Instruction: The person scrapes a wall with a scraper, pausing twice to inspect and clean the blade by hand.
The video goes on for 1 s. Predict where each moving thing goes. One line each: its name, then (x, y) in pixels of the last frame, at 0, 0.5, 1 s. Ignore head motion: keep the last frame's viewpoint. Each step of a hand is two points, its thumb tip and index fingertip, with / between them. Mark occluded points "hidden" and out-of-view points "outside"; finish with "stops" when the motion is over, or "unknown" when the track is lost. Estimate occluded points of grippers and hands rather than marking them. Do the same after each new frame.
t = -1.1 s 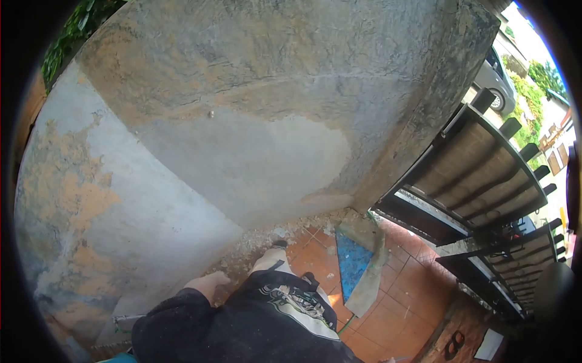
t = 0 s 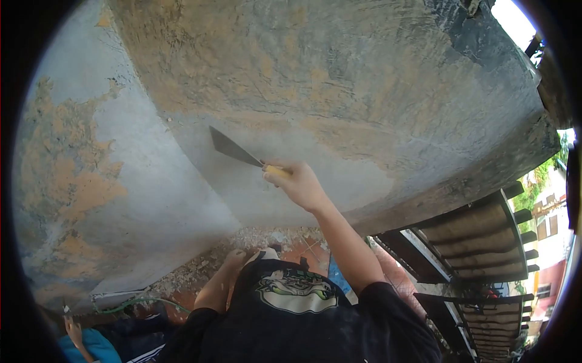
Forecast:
metal scraper with yellow handle: (244, 154) (323, 140) (195, 131)
left hand: (244, 254)/(245, 253) (228, 237)/(228, 240) (226, 254)/(226, 254)
right hand: (273, 174)/(274, 164) (349, 171)/(347, 159) (222, 143)/(224, 134)

